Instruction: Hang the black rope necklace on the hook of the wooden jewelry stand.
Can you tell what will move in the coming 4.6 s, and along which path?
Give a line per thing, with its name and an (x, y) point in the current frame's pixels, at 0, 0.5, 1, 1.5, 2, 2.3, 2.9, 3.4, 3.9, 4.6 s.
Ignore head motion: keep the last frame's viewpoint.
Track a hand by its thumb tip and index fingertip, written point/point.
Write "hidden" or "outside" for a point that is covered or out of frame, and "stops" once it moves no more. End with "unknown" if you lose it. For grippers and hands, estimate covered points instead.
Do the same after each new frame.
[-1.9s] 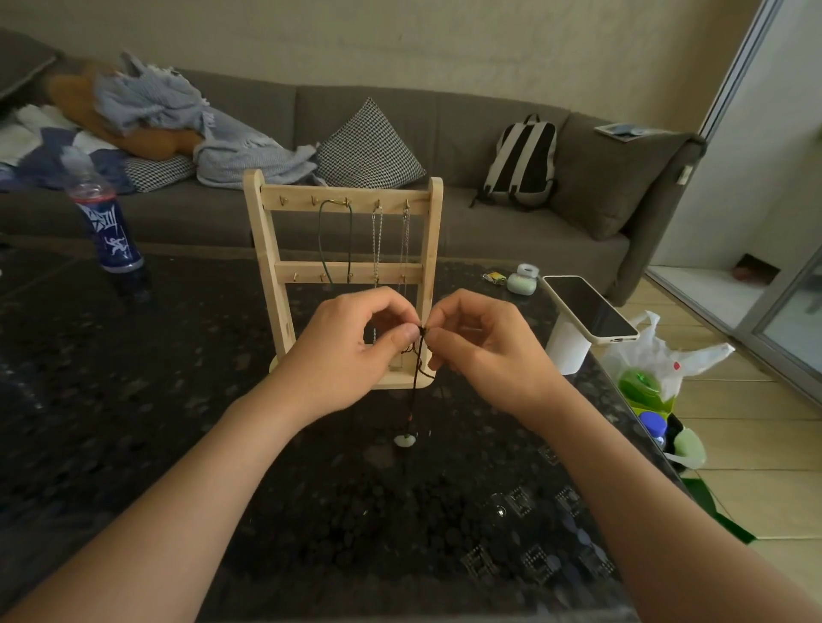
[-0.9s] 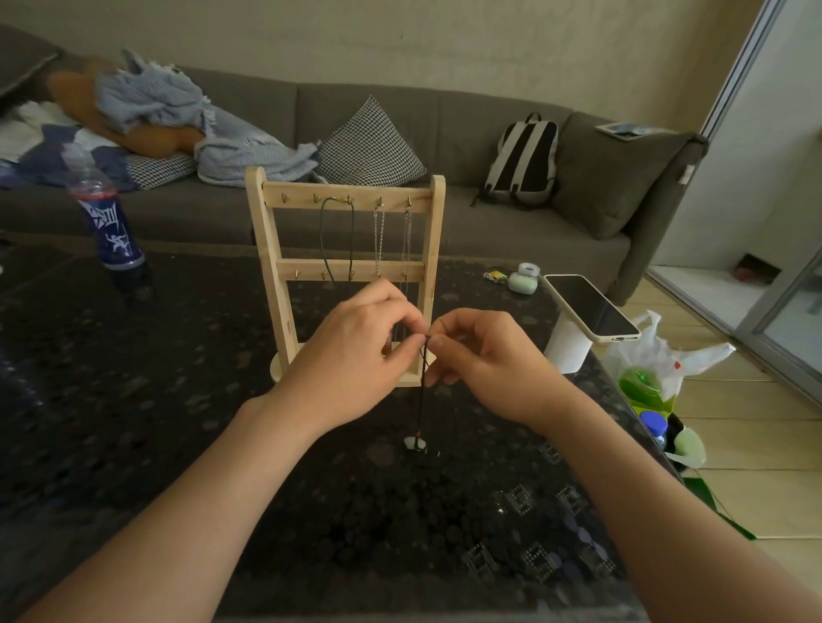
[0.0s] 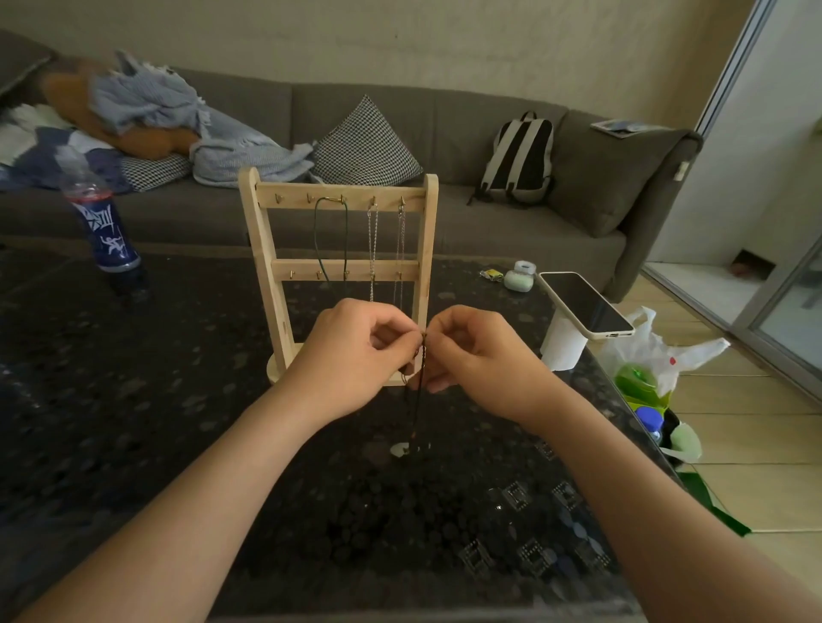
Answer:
black rope necklace with pale pendant: (420, 384) (424, 380) (420, 380) (413, 357) (413, 351) (415, 345) (428, 349) (384, 355) (386, 323) (359, 375)
left hand: (418, 337)/(429, 333) (411, 341)/(423, 354) (399, 343)/(408, 364) (401, 336)/(421, 336) (401, 330)/(413, 342) (394, 325)/(412, 334) (403, 332)/(417, 341) (388, 324)/(399, 335) (376, 315)/(382, 319) (384, 300)/(393, 327)
right hand: (431, 337)/(422, 345) (432, 332)/(426, 336) (420, 353)/(414, 358) (423, 335)/(415, 349) (427, 342)/(420, 352) (429, 337)/(420, 353) (446, 330)/(438, 339) (427, 336)/(423, 347) (444, 323)/(454, 290) (462, 306)/(451, 277)

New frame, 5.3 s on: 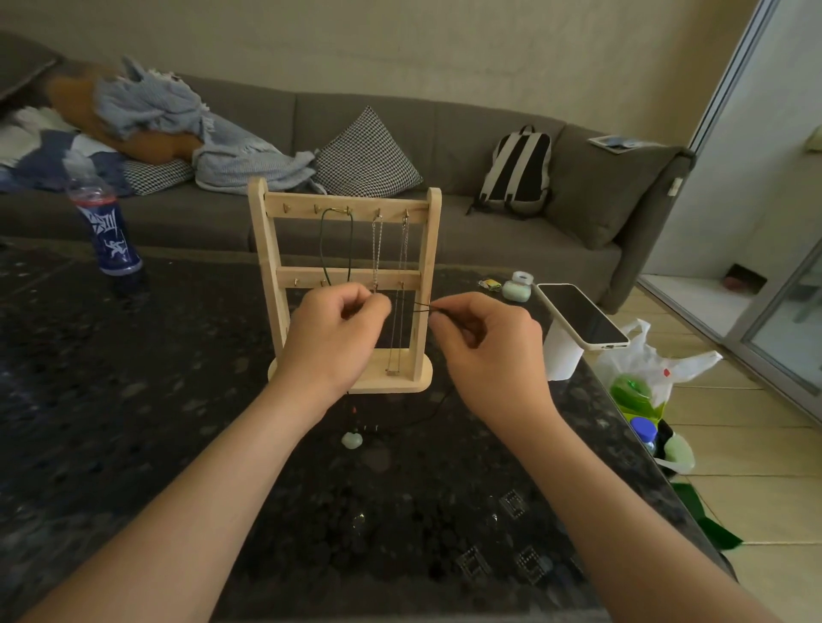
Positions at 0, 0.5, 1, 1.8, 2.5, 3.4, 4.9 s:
black rope necklace with pale pendant: (385, 372) (381, 421) (382, 426) (385, 428) (408, 353) (364, 372) (418, 345)
left hand: (381, 297)/(382, 333) (424, 328)/(426, 329) (421, 336)/(426, 330) (411, 343)/(421, 350) (400, 323)/(406, 333) (299, 290)/(318, 303) (416, 361)/(429, 363)
right hand: (437, 317)/(435, 299) (431, 336)/(417, 324) (432, 334)/(425, 325) (427, 346)/(426, 340) (446, 338)/(452, 338) (498, 372)/(508, 385) (476, 281)/(453, 297)

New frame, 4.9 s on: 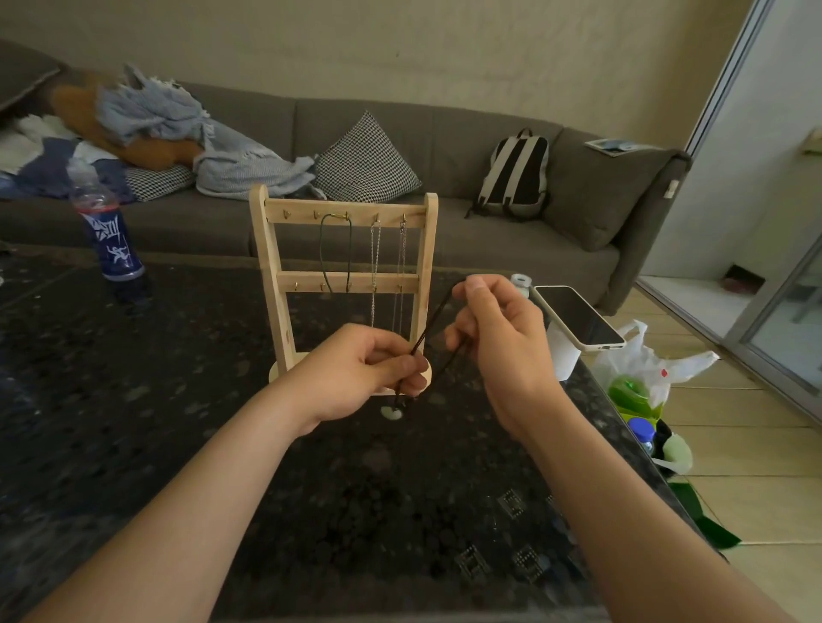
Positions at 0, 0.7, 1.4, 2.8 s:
black rope necklace with pale pendant: (416, 347) (409, 350) (378, 343) (291, 286)
left hand: (414, 362)/(427, 365) (396, 378)/(414, 336) (368, 279)/(373, 281) (282, 232)/(272, 236)
right hand: (472, 284)/(450, 300) (446, 290)/(418, 306) (407, 292)/(396, 296) (296, 240)/(298, 259)

